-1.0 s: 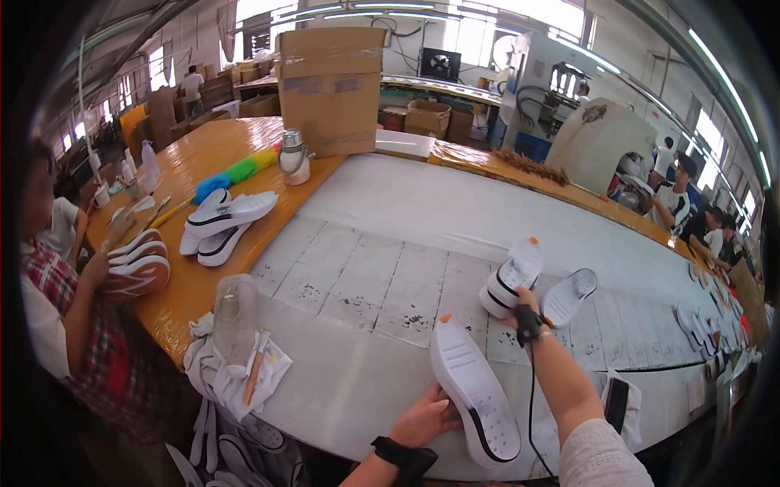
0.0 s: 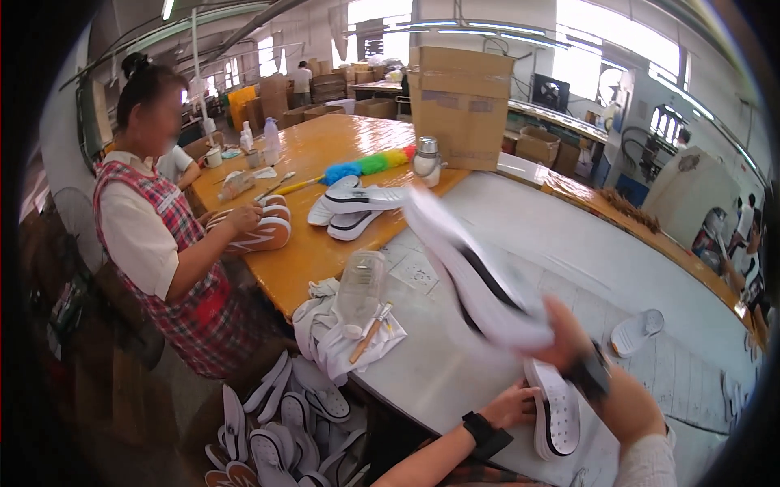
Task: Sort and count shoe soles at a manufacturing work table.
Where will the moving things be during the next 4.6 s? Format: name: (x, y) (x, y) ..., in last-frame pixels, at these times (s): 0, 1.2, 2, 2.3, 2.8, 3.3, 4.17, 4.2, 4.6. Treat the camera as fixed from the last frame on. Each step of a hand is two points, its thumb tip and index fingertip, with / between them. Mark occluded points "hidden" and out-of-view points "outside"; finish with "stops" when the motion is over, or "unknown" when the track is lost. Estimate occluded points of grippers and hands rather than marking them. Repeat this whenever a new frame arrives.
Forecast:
white sole with black trim and orange toe: (552, 408) (512, 395) (544, 400) (551, 394) (523, 379) (517, 377) (546, 376) stops
white sole with black trim and orange toe: (636, 331) (629, 302) (575, 398) (581, 394) (560, 385) (556, 381) (579, 366) stops
stack of white soles with black trim: (475, 274) (371, 218) stops
left hand: (535, 388)/(541, 376) (510, 376)/(526, 382) (526, 416)/(542, 375) (527, 409)/(543, 371) (522, 384)/(535, 386) (519, 398)/(532, 385) (518, 401)/(533, 364) stops
right hand: (543, 291)/(514, 290) (656, 336)/(638, 331) (568, 423)/(559, 414) (572, 421)/(558, 416) (573, 422)/(579, 386) (567, 439)/(572, 410) (537, 444)/(571, 404) (537, 444)/(571, 404) (547, 442)/(575, 401)

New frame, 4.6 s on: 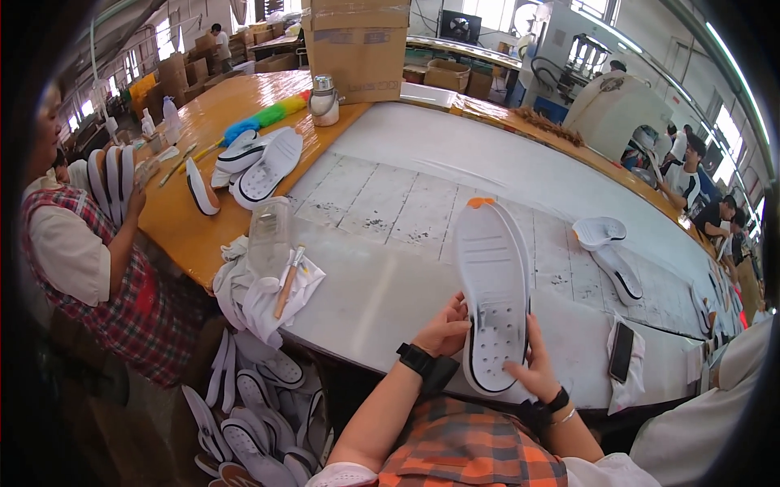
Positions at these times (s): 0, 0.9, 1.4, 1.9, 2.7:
white sole with black trim and orange toe: (491, 296) (508, 288) (267, 424) stops
white sole with black trim and orange toe: (525, 280) (522, 291) (260, 422) stops
left hand: (466, 325)/(475, 288) (472, 303)/(477, 280) (465, 298)/(468, 282) stops
right hand: (510, 364)/(526, 315) (560, 321)/(537, 312) (472, 378)/(461, 316) (541, 320)/(536, 311) (491, 326)/(487, 320)

